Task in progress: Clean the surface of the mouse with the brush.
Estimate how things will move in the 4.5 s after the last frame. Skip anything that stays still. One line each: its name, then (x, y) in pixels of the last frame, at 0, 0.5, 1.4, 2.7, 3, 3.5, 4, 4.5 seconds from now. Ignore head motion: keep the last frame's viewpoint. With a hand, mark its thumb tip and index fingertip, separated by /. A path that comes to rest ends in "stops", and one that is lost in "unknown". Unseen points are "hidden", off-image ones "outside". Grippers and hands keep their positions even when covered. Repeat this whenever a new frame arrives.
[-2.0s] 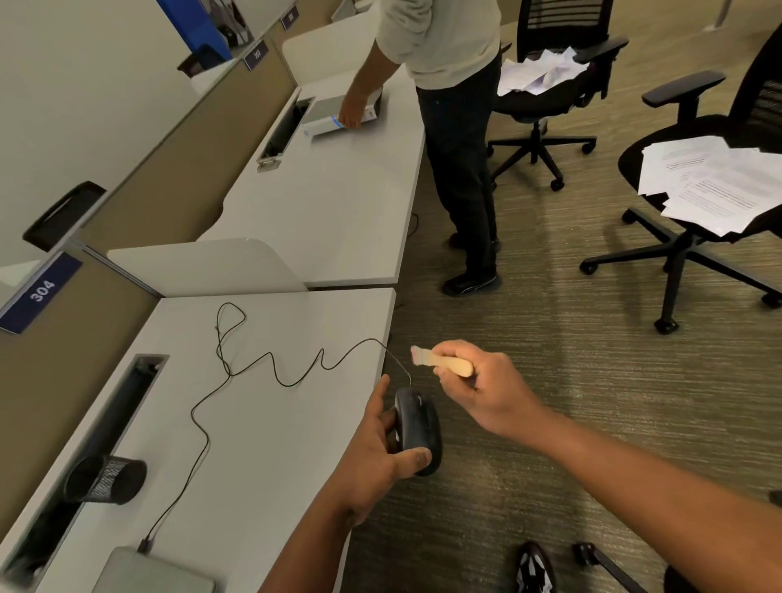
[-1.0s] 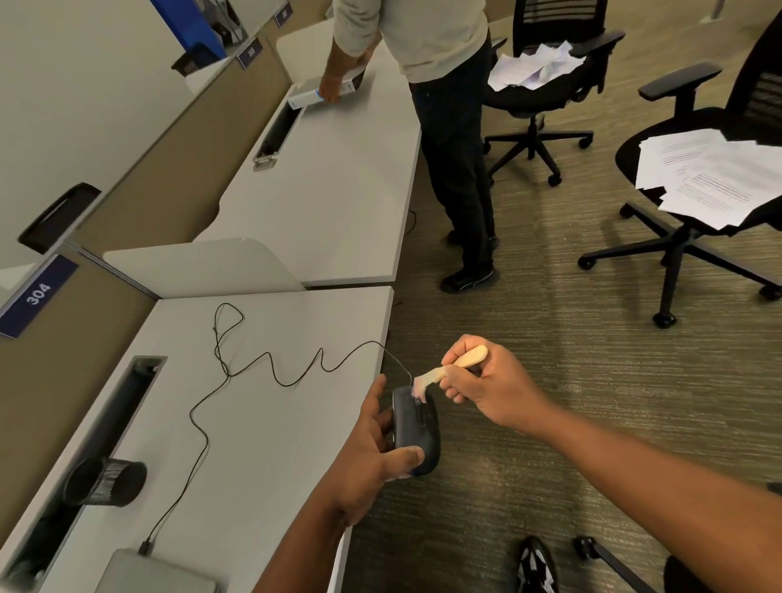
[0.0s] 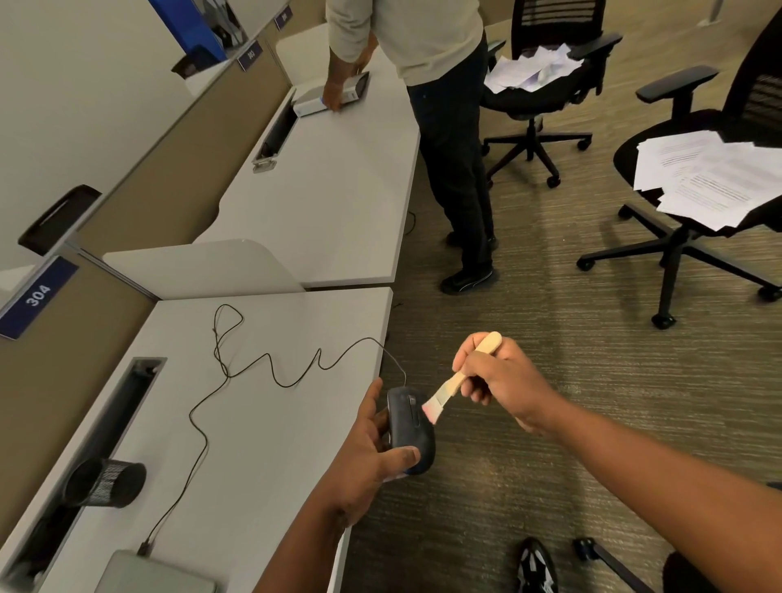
small wooden-handled brush: (461, 377) (462, 360) (446, 390) (449, 389) (456, 393) (448, 385) (443, 382) (436, 378)
left hand: (424, 460)/(387, 382) (427, 459)/(386, 381) (422, 458)/(384, 379) (419, 458)/(380, 381) (420, 460)/(381, 379) (419, 457)/(381, 377) (426, 462)/(391, 384) (430, 464)/(401, 395)
right hand: (463, 364)/(455, 372) (463, 355)/(456, 360) (445, 369)/(441, 385) (448, 387)/(441, 392) (453, 394)/(445, 399) (449, 380)/(442, 386) (440, 369)/(438, 377) (438, 379)/(428, 377)

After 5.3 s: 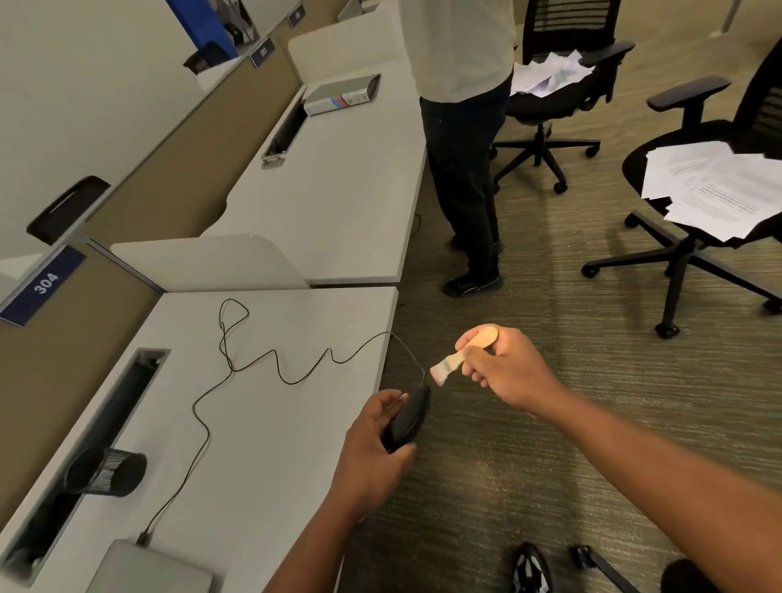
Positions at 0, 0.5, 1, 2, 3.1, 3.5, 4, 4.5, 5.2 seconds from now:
black wired computer mouse: (408, 418) (406, 417) (406, 422) (392, 408) (401, 408) (398, 405) (403, 412) (397, 411) (403, 406)
small wooden-handled brush: (463, 356) (458, 362) (429, 391) (464, 370) (461, 357) (451, 398) (452, 367) stops
left hand: (426, 451)/(407, 394) (418, 448)/(401, 390) (420, 446)/(395, 387) (387, 404)/(389, 397) (388, 414)/(397, 417) (385, 410)/(397, 412) (392, 415)/(404, 415) (387, 416)/(399, 417) (391, 405)/(401, 406)
right hand: (466, 350)/(455, 351) (462, 359)/(452, 360) (434, 384)/(423, 386) (465, 375)/(457, 367) (460, 355)/(452, 352) (452, 384)/(440, 392) (454, 360)/(446, 362) (452, 357)/(445, 367) (453, 365)/(444, 369)

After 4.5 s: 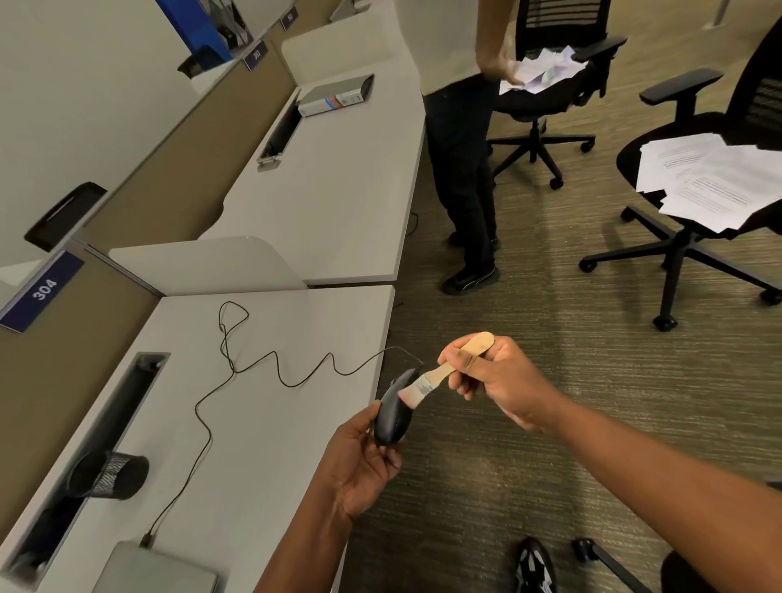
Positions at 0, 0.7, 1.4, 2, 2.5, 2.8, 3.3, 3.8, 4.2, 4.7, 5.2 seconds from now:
black wired computer mouse: (395, 407) (400, 402) (389, 383) (386, 382) (386, 385) (389, 387) (391, 387) (385, 380) (381, 380) (384, 381) (389, 381)
small wooden-handled brush: (446, 369) (450, 364) (454, 352) (457, 357) (458, 364) (458, 368) (456, 349) (462, 340) (449, 379) (428, 402) (454, 371)
left hand: (384, 412)/(397, 413) (388, 401)/(399, 403) (386, 387)/(390, 386) (387, 385)/(384, 385) (391, 390)/(388, 387) (393, 392)/(389, 387) (397, 393)/(391, 388) (389, 385)/(384, 380) (389, 384)/(381, 380) (389, 385)/(387, 386) (391, 382)/(385, 378)
right hand: (447, 352)/(440, 362) (447, 360)/(439, 364) (458, 347)/(444, 347) (461, 347)/(451, 350) (461, 346)/(451, 353) (457, 354)/(447, 365) (459, 339)/(449, 345) (468, 330)/(456, 335) (449, 364)/(440, 373) (426, 403)/(413, 396) (450, 372)/(439, 362)

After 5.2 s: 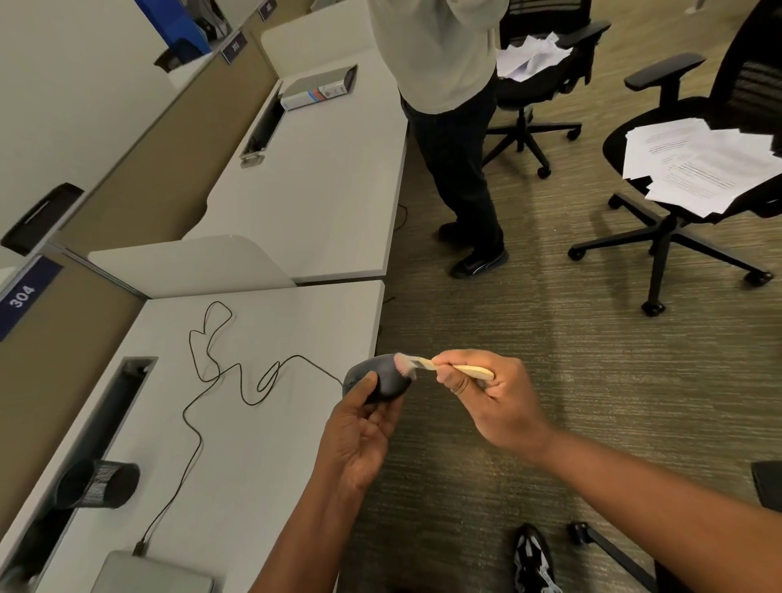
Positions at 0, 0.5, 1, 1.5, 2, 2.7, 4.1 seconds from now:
small wooden-handled brush: (444, 367) (444, 355) (452, 376) (418, 394) (437, 378) (447, 359) (433, 380)
left hand: (380, 380)/(375, 375) (388, 383)/(382, 377) (384, 390)/(375, 378) (372, 378)/(374, 383) (376, 375)/(375, 377) (370, 377)/(367, 377) (358, 381)/(367, 384)
right hand: (440, 368)/(428, 358) (437, 357)/(430, 355) (455, 377)/(448, 386) (422, 398)/(411, 395) (439, 377)/(426, 374) (450, 355)/(441, 352) (437, 362)/(421, 370)

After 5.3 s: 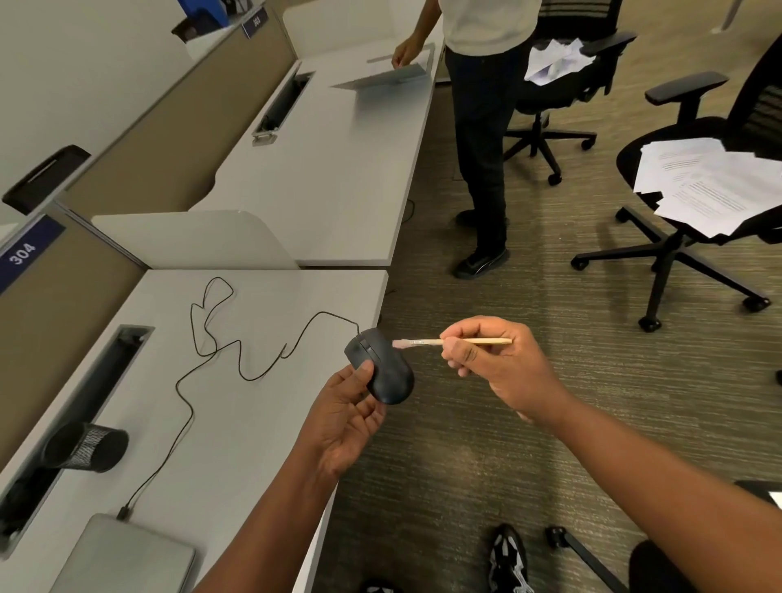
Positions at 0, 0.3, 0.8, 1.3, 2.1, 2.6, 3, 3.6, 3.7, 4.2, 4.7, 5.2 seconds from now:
black wired computer mouse: (381, 366) (384, 372) (388, 386) (401, 392) (415, 400) (413, 406) (425, 413) (425, 416) (425, 416) (427, 422) (427, 423) (421, 421)
small wooden-handled brush: (451, 342) (442, 373) (454, 354) (446, 354) (440, 350) (450, 340) (443, 343) (447, 343) (456, 333) (443, 344) (444, 345) (436, 366)
left hand: (376, 369)/(376, 364) (382, 373)/(378, 364) (383, 385)/(386, 375) (413, 418)/(383, 355) (416, 427)/(404, 364) (417, 431)/(397, 354) (426, 440)/(417, 357) (426, 441)/(418, 363) (425, 443)/(417, 365) (428, 448)/(416, 362) (426, 447)/(418, 365) (429, 450)/(403, 355)
right hand: (443, 347)/(438, 344) (436, 377)/(432, 377) (445, 360)/(443, 351) (443, 348)/(439, 352) (429, 345)/(433, 349) (437, 333)/(439, 341) (432, 335)/(436, 341) (437, 333)/(439, 340) (446, 326)/(447, 336) (436, 334)/(438, 341) (434, 336)/(435, 343) (421, 356)/(429, 366)

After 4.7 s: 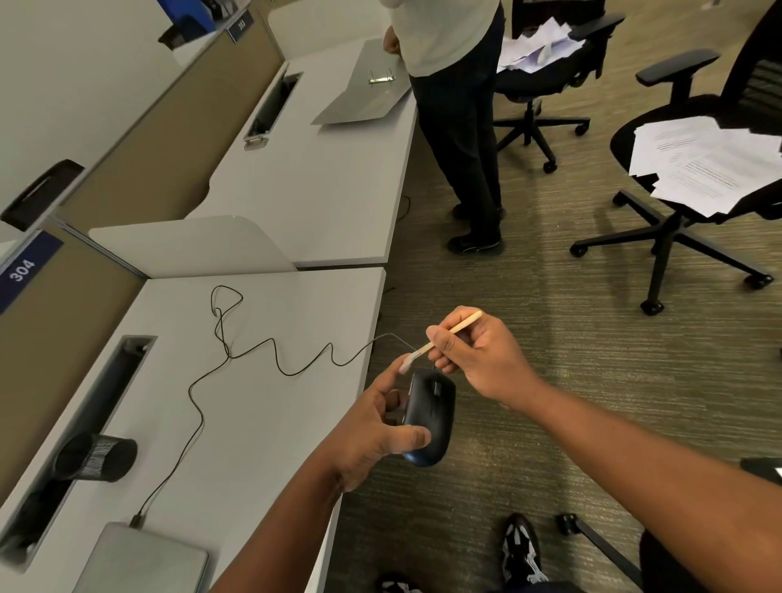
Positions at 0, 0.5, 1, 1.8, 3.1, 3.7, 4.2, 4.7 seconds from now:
black wired computer mouse: (429, 417) (423, 415) (419, 404) (416, 401) (408, 401) (406, 403) (406, 392) (407, 381)
small wooden-handled brush: (441, 339) (433, 359) (437, 349) (459, 346) (468, 346) (455, 359) (465, 339) (461, 329)
left hand: (428, 440)/(417, 360) (432, 444)/(401, 351) (428, 444)/(391, 341) (424, 441)/(382, 335) (419, 435)/(367, 333) (416, 436)/(368, 335) (413, 424)/(362, 331) (406, 414)/(360, 322)
right hand: (430, 330)/(432, 337) (418, 350)/(427, 360) (425, 342)/(430, 349) (448, 340)/(453, 349) (465, 358)/(454, 354) (457, 370)/(443, 373) (465, 348)/(458, 347) (467, 332)/(456, 329)

